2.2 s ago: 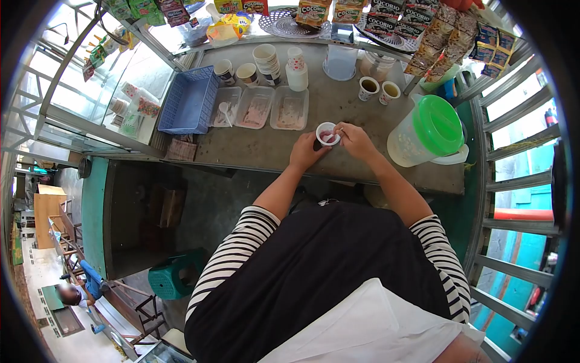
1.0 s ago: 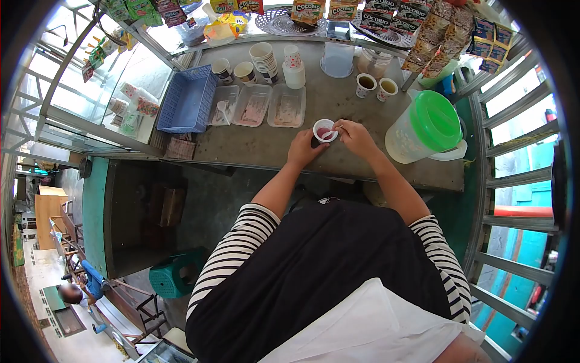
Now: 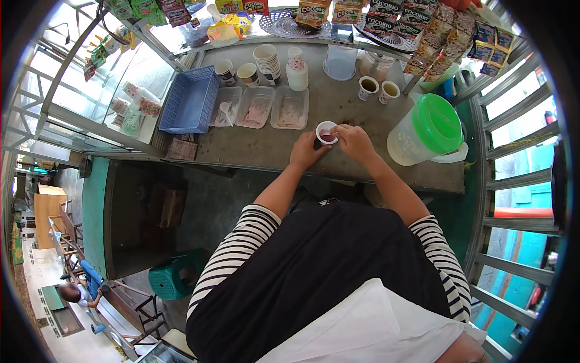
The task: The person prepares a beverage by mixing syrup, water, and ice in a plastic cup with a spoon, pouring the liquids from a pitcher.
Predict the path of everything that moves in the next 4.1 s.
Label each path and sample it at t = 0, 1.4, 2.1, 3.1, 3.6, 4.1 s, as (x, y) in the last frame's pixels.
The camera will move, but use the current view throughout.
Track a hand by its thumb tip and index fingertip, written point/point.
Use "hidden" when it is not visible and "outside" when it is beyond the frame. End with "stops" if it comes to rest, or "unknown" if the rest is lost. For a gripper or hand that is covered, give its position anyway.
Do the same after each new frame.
small cup with pink drink: (327, 133) (326, 133) (326, 135) (271, 115) (219, 107) (237, 133)
white plastic spoon: (328, 132) (326, 132) (329, 134) (268, 109) (211, 103) (231, 116)
left hand: (329, 148)/(320, 131) (329, 147)/(321, 131) (331, 148)/(321, 133) (274, 127)/(267, 105) (221, 119)/(217, 98) (235, 146)/(239, 118)
right hand: (337, 135)/(334, 133) (336, 126)/(333, 126) (333, 130)/(331, 129) (272, 104)/(271, 102) (220, 99)/(217, 96) (231, 111)/(233, 104)

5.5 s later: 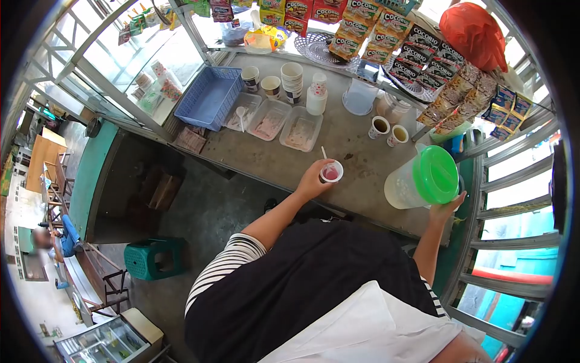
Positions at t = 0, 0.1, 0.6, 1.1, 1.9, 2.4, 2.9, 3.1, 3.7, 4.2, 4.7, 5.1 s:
small cup with pink drink: (331, 172) (333, 174) (335, 165) (334, 165) (326, 177) (323, 179) (328, 182) (330, 181) (341, 174) (347, 169) (354, 166) (356, 160)
white plastic spoon: (324, 157) (330, 158) (330, 148) (329, 146) (319, 159) (316, 160) (324, 162) (327, 162) (341, 154) (347, 149) (353, 147) (354, 139)
clear pitcher with green lid: (422, 179) (423, 178) (411, 167) (383, 159) (373, 171) (371, 174) (374, 174) (376, 173) (385, 169) (392, 168) (399, 170) (412, 169)
left hand: (335, 182)/(332, 161) (334, 183)/(332, 164) (340, 176)/(334, 154) (339, 176)/(334, 154) (331, 186)/(325, 166) (326, 189)/(321, 168) (331, 192)/(328, 170) (333, 190)/(331, 170) (343, 183)/(343, 163) (347, 180)/(348, 159) (357, 179)/(355, 156) (359, 172)/(356, 148)
right hand: (462, 193)/(451, 178) (462, 187)/(450, 174) (442, 162)/(434, 153) (406, 145)/(400, 137) (378, 155)/(375, 140) (373, 158)/(369, 144) (377, 157)/(372, 143) (378, 155)/(374, 142) (388, 151)/(386, 141) (399, 149)/(396, 139) (416, 154)/(410, 145) (443, 159)/(433, 146)

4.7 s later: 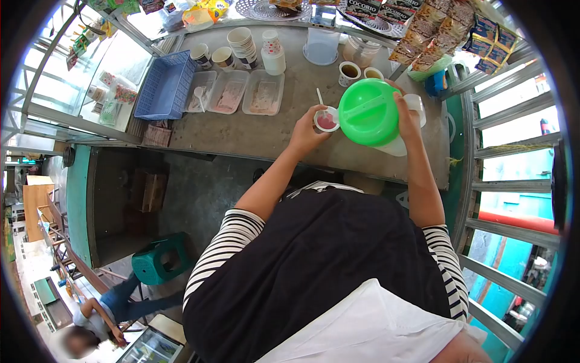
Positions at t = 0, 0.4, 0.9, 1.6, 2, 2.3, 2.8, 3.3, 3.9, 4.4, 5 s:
small cup with pink drink: (326, 120) (326, 112) (323, 118) (317, 109) (316, 109) (316, 114) (317, 114) (316, 118) (314, 117) (311, 116) (310, 109)
white plastic spoon: (321, 99) (319, 91) (316, 98) (308, 89) (306, 89) (306, 94) (306, 93) (305, 97) (303, 96) (299, 96) (296, 88)
clear pitcher with green lid: (377, 115) (392, 112) (400, 116) stops
left hand: (332, 132)/(326, 108) (333, 125)/(325, 99) (331, 130)/(321, 107) (327, 122)/(315, 97) (325, 122)/(312, 97) (325, 126)/(312, 102) (325, 126)/(312, 100) (325, 130)/(311, 105) (324, 129)/(308, 104) (321, 129)/(306, 104) (320, 122)/(304, 96)
right hand: (394, 95)/(385, 85) (426, 96)/(413, 84) (438, 109)/(425, 94) (440, 109)/(430, 102) (439, 110)/(429, 105) (438, 111)/(428, 105) (442, 113)/(426, 103) (396, 147)/(397, 147) (354, 138)/(347, 137) (350, 143)/(342, 142) (350, 140)/(342, 140)

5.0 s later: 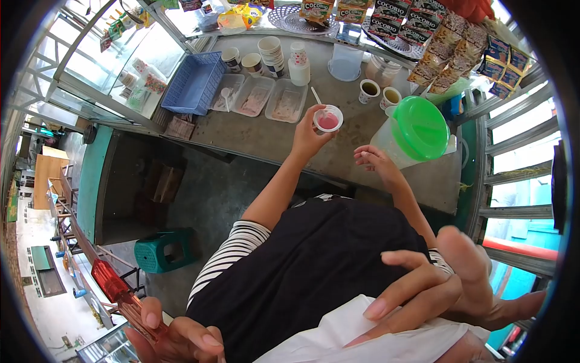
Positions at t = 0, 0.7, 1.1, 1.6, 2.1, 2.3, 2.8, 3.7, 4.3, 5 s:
small cup with pink drink: (328, 119) (313, 104) (309, 81) (317, 79) (329, 91) (339, 98) (366, 112) (347, 108) (274, 83) (292, 101)
white plastic spoon: (317, 98) (302, 85) (301, 64) (314, 63) (335, 74) (347, 81) (384, 105) (359, 101) (278, 74) (297, 91)
left hand: (336, 132)/(323, 106) (322, 117)/(308, 93) (316, 94)/(302, 71) (317, 92)/(303, 66) (331, 105)/(314, 77) (340, 114)/(323, 83) (367, 132)/(352, 94) (345, 128)/(334, 87) (272, 101)/(267, 66) (287, 115)/(290, 83)
right hand: (362, 153)/(356, 152) (354, 137)/(348, 136) (345, 98)/(339, 98) (314, 63)/(315, 60) (334, 72)/(336, 68) (351, 76)/(350, 72) (390, 102)/(388, 96) (367, 96)/(367, 93) (286, 67)/(288, 65) (304, 87)/(307, 85)

